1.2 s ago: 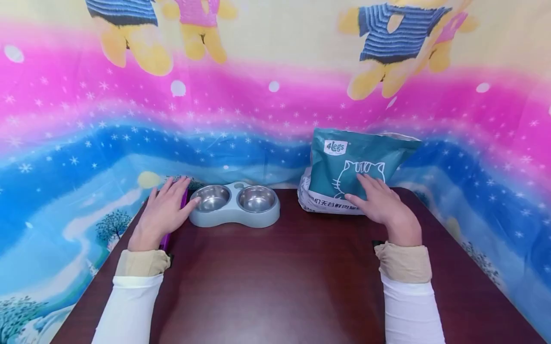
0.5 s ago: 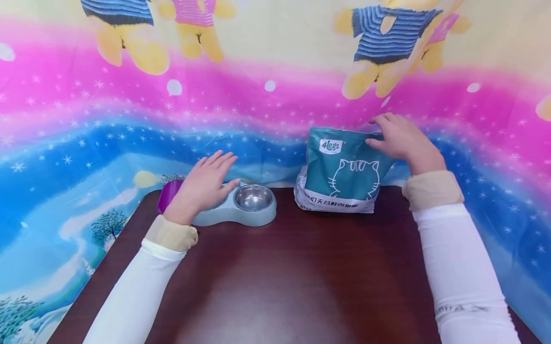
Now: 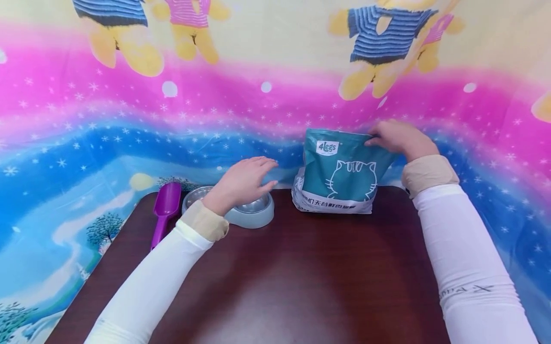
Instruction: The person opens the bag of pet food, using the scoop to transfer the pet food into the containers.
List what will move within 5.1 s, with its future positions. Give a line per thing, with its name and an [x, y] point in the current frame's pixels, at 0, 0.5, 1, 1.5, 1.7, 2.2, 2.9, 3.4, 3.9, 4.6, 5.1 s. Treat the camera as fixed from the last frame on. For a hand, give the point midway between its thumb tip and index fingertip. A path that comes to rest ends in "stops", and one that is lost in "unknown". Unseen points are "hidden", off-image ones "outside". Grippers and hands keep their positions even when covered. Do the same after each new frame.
teal and white pet food bag: [341, 172] [341, 176] [343, 186] [341, 190] stops
left hand: [281, 175] [322, 162] [340, 146] [334, 142] [336, 140] [352, 158] [352, 159] [356, 158] [354, 158] [347, 159] [343, 144]
right hand: [370, 147] [367, 149] [356, 154] [347, 158] [347, 158] [353, 157] [361, 160] [359, 160] [361, 161] [359, 157] [345, 149]

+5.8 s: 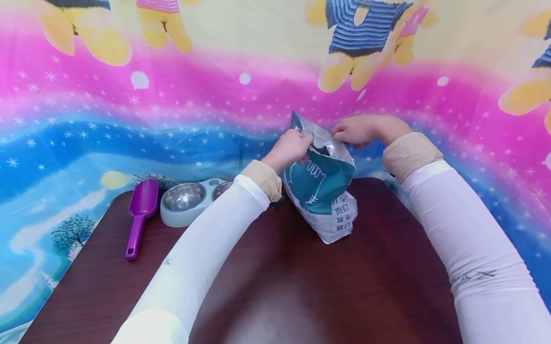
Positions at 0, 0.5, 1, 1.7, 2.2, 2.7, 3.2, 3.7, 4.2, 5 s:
teal and white pet food bag: [320, 184] [320, 182] [318, 184] [324, 181] [353, 177] [332, 187] [322, 194] [330, 196] [346, 190] [331, 195]
left hand: [312, 146] [303, 143] [289, 146] [300, 142] [335, 155] [296, 179] [281, 206] unknown
right hand: [341, 144] [342, 132] [347, 125] [360, 139] [383, 141] [348, 168] [310, 204] [312, 214] [333, 203] [338, 198]

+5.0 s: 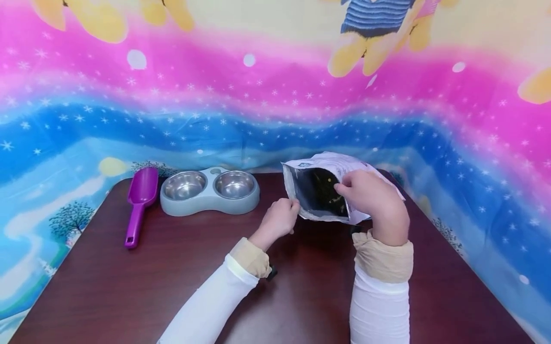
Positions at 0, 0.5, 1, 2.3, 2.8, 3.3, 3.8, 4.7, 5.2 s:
purple plastic scoop: [141, 197] [141, 197] [141, 197] [141, 197] [141, 198] [141, 199] [139, 196] [185, 175] [262, 195]
left hand: [299, 212] [293, 212] [294, 211] [133, 191] [140, 216] [140, 223] [130, 213] [162, 200] [229, 210]

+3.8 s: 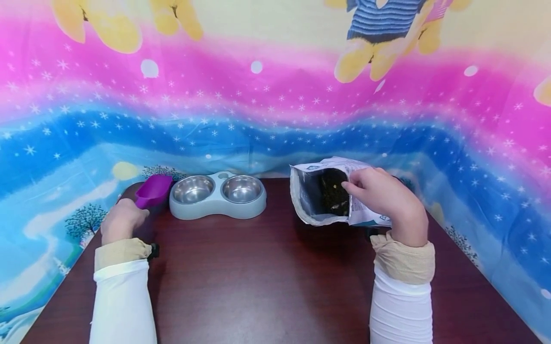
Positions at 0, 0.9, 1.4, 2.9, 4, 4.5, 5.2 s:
purple plastic scoop: [148, 199] [191, 179] [266, 200] [314, 203] [322, 203] [313, 197] [301, 192]
left hand: [140, 216] [170, 203] [235, 214] [300, 202] [310, 210] [293, 209] [272, 207]

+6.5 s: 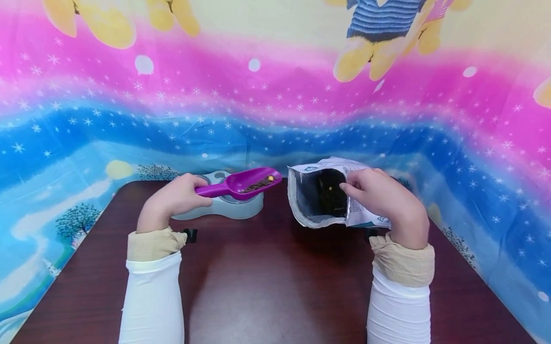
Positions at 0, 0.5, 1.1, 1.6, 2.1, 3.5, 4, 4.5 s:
purple plastic scoop: [243, 185] [223, 187] [227, 186] [230, 187] [227, 183] [226, 174] [251, 181] [288, 201]
left hand: [212, 204] [201, 200] [205, 190] [207, 186] [205, 183] [203, 185] [220, 199] [256, 212]

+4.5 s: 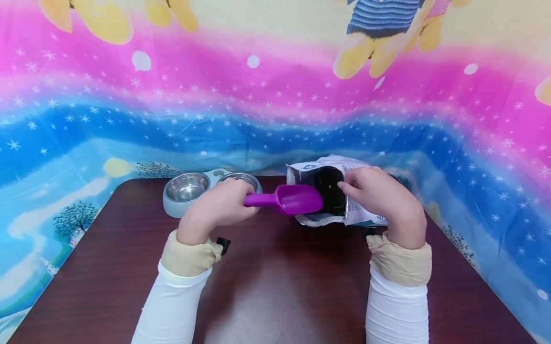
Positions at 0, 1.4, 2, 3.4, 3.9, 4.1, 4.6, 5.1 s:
purple plastic scoop: [288, 200] [313, 202] [314, 202] [311, 199] [305, 195] [303, 194] [298, 190] [279, 191]
left hand: [255, 210] [299, 203] [295, 206] [284, 209] [276, 207] [272, 206] [261, 205] [242, 210]

